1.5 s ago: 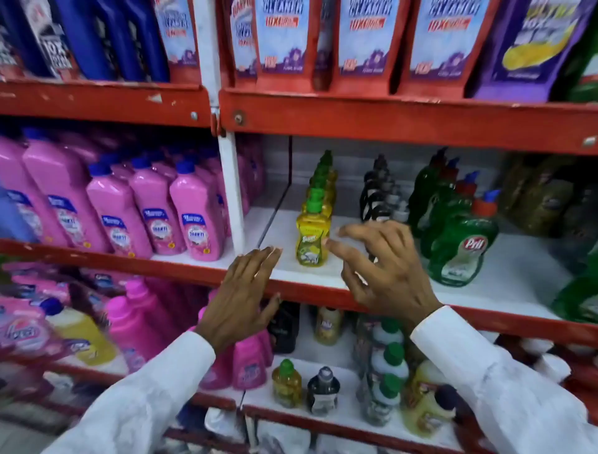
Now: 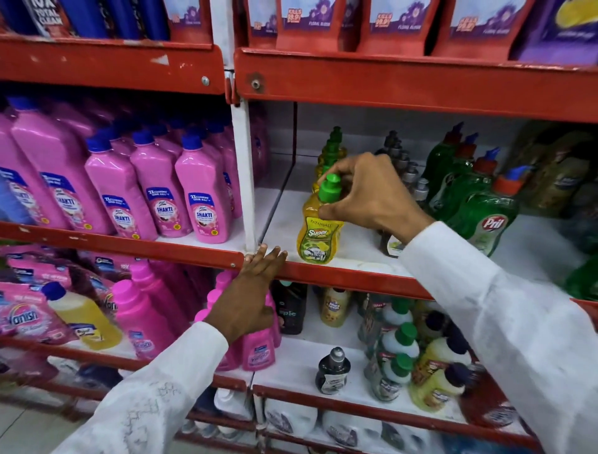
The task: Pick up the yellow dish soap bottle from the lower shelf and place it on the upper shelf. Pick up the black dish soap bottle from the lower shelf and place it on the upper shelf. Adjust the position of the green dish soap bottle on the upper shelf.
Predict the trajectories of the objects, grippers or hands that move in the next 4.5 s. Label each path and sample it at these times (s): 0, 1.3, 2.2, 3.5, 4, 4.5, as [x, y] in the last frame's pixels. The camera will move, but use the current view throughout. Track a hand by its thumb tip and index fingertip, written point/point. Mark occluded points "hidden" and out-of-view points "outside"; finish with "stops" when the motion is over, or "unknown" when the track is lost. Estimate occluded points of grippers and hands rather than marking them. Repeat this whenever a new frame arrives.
black dish soap bottle with grey cap: [333, 373] [335, 374] [422, 239] [409, 241] stops
green Pril dish soap bottle: [586, 278] [586, 278] [586, 278] outside [502, 232] [486, 239]
left hand: [269, 307]/[285, 248] [331, 302]/[342, 268] [337, 304]/[346, 271] [424, 326]/[441, 291] [426, 328]/[439, 296] [468, 290]/[470, 255]
right hand: [315, 213]/[322, 188] [333, 370]/[330, 356] [418, 222]/[426, 193] [595, 257]/outside [476, 237]/[517, 238] [489, 262]/[516, 242]

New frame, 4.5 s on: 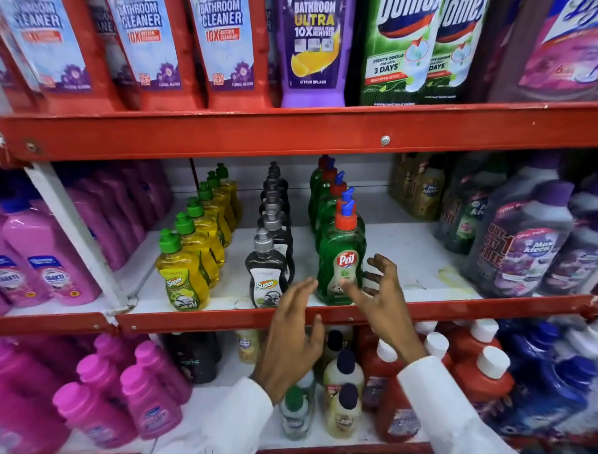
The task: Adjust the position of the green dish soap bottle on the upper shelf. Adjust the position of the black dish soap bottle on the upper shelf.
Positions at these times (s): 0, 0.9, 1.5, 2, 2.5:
left hand: [319, 314]/[317, 278] [334, 294]/[330, 270] [257, 302]/[252, 275] [268, 304]/[264, 279] [236, 306]/[241, 285]
right hand: [339, 281]/[371, 256] [366, 288]/[364, 273] [286, 302]/[291, 276] [294, 297]/[292, 281] [294, 298]/[299, 282]

